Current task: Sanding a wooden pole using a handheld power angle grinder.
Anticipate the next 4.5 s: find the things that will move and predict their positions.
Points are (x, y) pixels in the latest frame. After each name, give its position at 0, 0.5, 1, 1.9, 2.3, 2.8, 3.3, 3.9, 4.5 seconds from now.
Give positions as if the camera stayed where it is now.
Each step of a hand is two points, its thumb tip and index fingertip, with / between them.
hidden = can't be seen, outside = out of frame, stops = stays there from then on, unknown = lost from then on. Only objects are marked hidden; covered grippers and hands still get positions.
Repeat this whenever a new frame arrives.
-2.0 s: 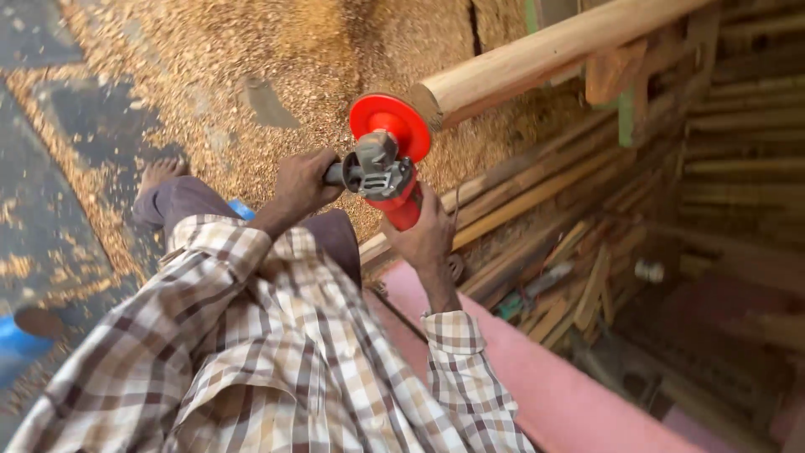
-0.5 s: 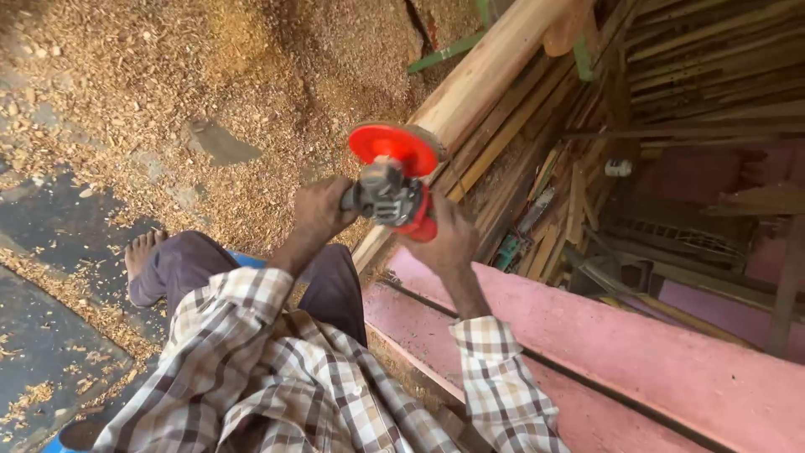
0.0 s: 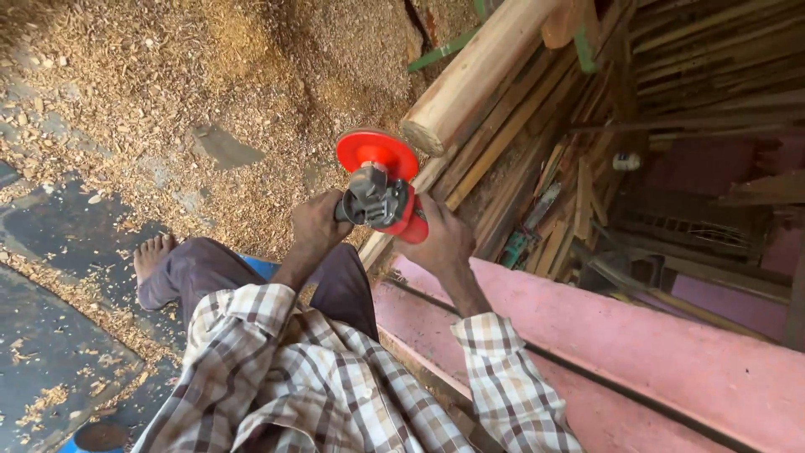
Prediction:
red and black angle grinder: (385, 199) (386, 191) (377, 173) (394, 185) (390, 184) (382, 182) (396, 174) (390, 174) (383, 169)
left hand: (351, 216)/(342, 202) (358, 211)/(349, 198) (357, 196)/(347, 188) (368, 203)/(350, 192) (359, 204)/(349, 192) (358, 198)/(348, 194) (376, 192)/(361, 181) (371, 188)/(359, 181) (364, 185)/(355, 170)
right hand: (396, 234)/(417, 193) (397, 232)/(418, 187) (402, 215)/(416, 176) (412, 214)/(432, 174) (412, 219)/(428, 178) (409, 217)/(423, 170) (420, 209)/(437, 169) (422, 205)/(435, 161) (415, 211)/(428, 158)

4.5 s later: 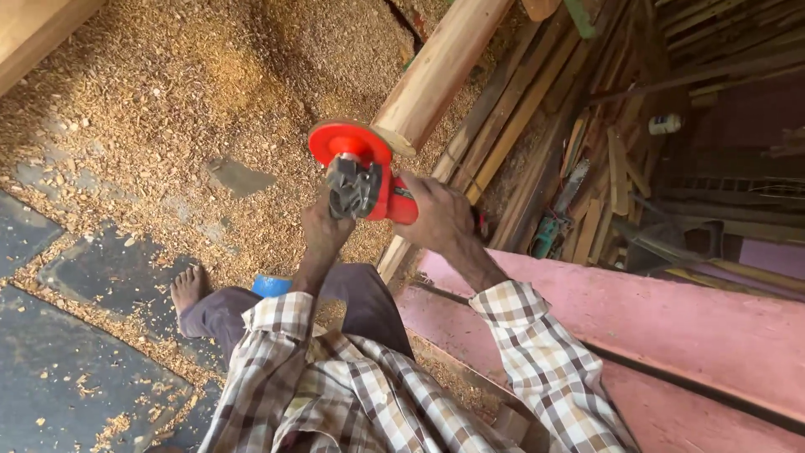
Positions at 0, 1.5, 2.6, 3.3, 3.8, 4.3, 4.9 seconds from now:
red and black angle grinder: (365, 186) (373, 192) (381, 186) (385, 188) (380, 198) (432, 97) outside
long bare wooden pole: (440, 70) (440, 70) (440, 70) (440, 70) (440, 70) (440, 70) outside
left hand: (352, 203)/(342, 189) (361, 203)/(354, 196) (360, 205)/(354, 197) (367, 206)/(355, 199) (357, 224)/(341, 214) (396, 125)/(374, 134) (402, 83)/(382, 3)
right hand: (398, 228)/(405, 173) (402, 225)/(413, 180) (407, 224)/(421, 179) (414, 220)/(426, 174) (409, 231)/(416, 186) (444, 145)/(445, 104) outside

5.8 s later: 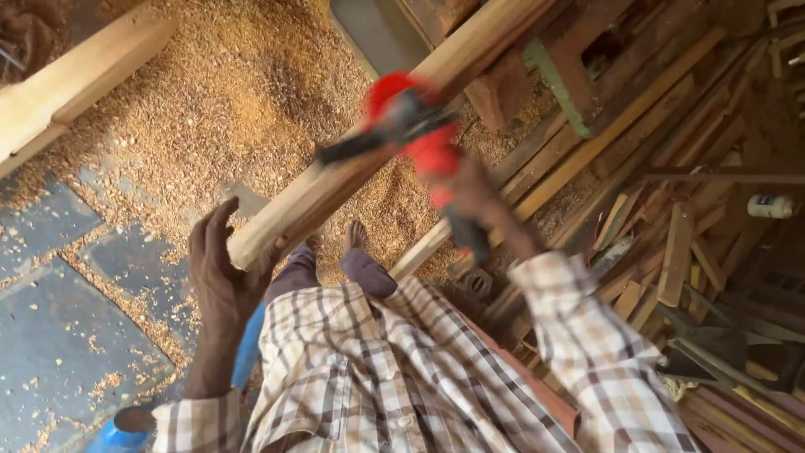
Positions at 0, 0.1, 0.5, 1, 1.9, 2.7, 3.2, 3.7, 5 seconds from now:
red and black angle grinder: (421, 136) (355, 180) (444, 133) (312, 231) (296, 286) (300, 322) (490, 144) (438, 201) (322, 170)
left hand: (287, 247)/(235, 203) (277, 262)/(234, 229) (382, 175)/(369, 168) (273, 291)/(248, 272) (281, 353)/(251, 336) (307, 384)/(273, 373) (450, 206)/(423, 185) (413, 273)/(391, 253) (314, 234)/(304, 229)
right hand: (419, 180)/(420, 165) (366, 231)/(367, 207) (450, 165)/(449, 162) (330, 250)/(342, 238) (325, 309)/(335, 272) (345, 343)/(334, 281) (503, 175)/(498, 172) (462, 227)/(459, 221) (355, 165)/(379, 176)

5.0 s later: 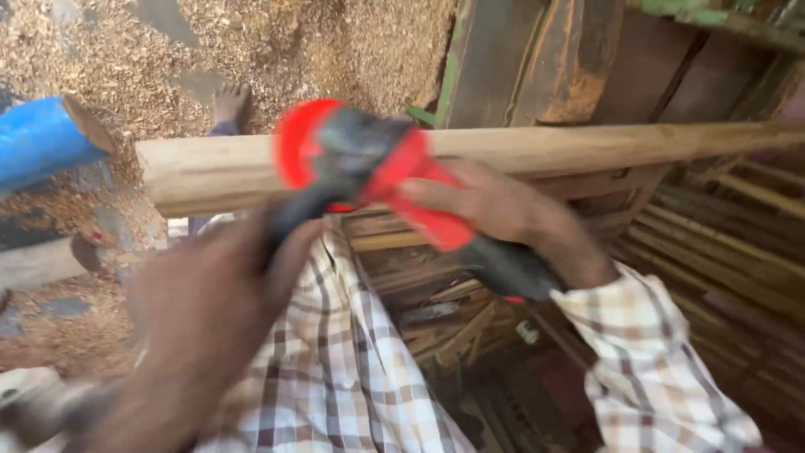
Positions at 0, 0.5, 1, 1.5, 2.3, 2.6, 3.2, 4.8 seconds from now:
red and black angle grinder: (384, 166) (473, 210) (381, 265) (242, 270) (344, 265) (435, 253) (546, 241) (645, 223)
left hand: (334, 238)/(312, 207) (409, 270)/(399, 248) (316, 329)/(291, 295) (205, 373)/(153, 343) (302, 334)/(265, 309) (380, 305)/(359, 274) (512, 271)/(486, 244) unknown
right hand: (420, 194)/(415, 207) (483, 247)/(472, 238) (389, 304)/(390, 277) (290, 307)/(298, 267) (361, 305)/(369, 262) (443, 279)/(437, 257) (559, 257)/(533, 254) (625, 245)/(606, 229)

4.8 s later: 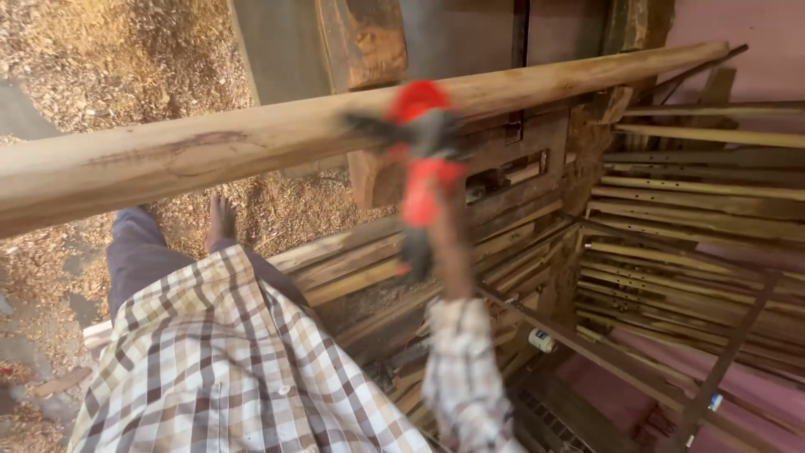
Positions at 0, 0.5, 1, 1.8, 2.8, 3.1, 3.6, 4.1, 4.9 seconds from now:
red and black angle grinder: (430, 157) (344, 147) (427, 152) (198, 201) (264, 155) (27, 210) (93, 230) outside (78, 210)
right hand: (414, 183)/(408, 178) (341, 174)/(340, 169) (427, 167)/(418, 170) (213, 241)/(226, 238) (300, 170)/(293, 189) (80, 248)/(96, 213) (136, 263)/(150, 238) (19, 306)/(45, 242) (107, 271)/(129, 200)

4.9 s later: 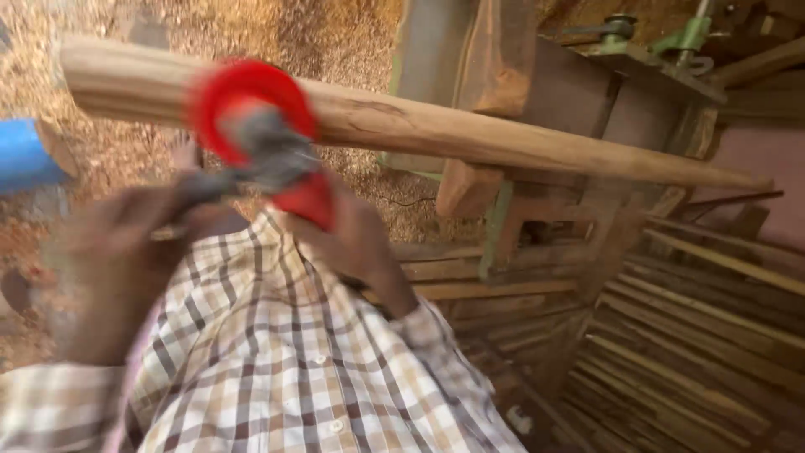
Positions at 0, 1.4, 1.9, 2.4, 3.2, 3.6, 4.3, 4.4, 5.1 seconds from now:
red and black angle grinder: (282, 164) (143, 155) (223, 143) (333, 162) (145, 179) (254, 188) (395, 183) (392, 171) (506, 180)
left hand: (218, 212)/(199, 182) (72, 214)/(57, 179) (168, 183)/(173, 161) (276, 184)/(277, 170) (97, 238)/(73, 212) (201, 226)/(187, 209) (355, 198)/(330, 190) (353, 197)/(337, 186) (480, 183)/(459, 172)
right hand: (283, 219)/(309, 167) (162, 209)/(194, 173) (241, 184)/(251, 168) (352, 185)/(342, 196) (169, 219)/(193, 188) (268, 215)/(277, 201) (409, 206)/(393, 209) (404, 200)/(391, 203) (521, 198)/(494, 209)

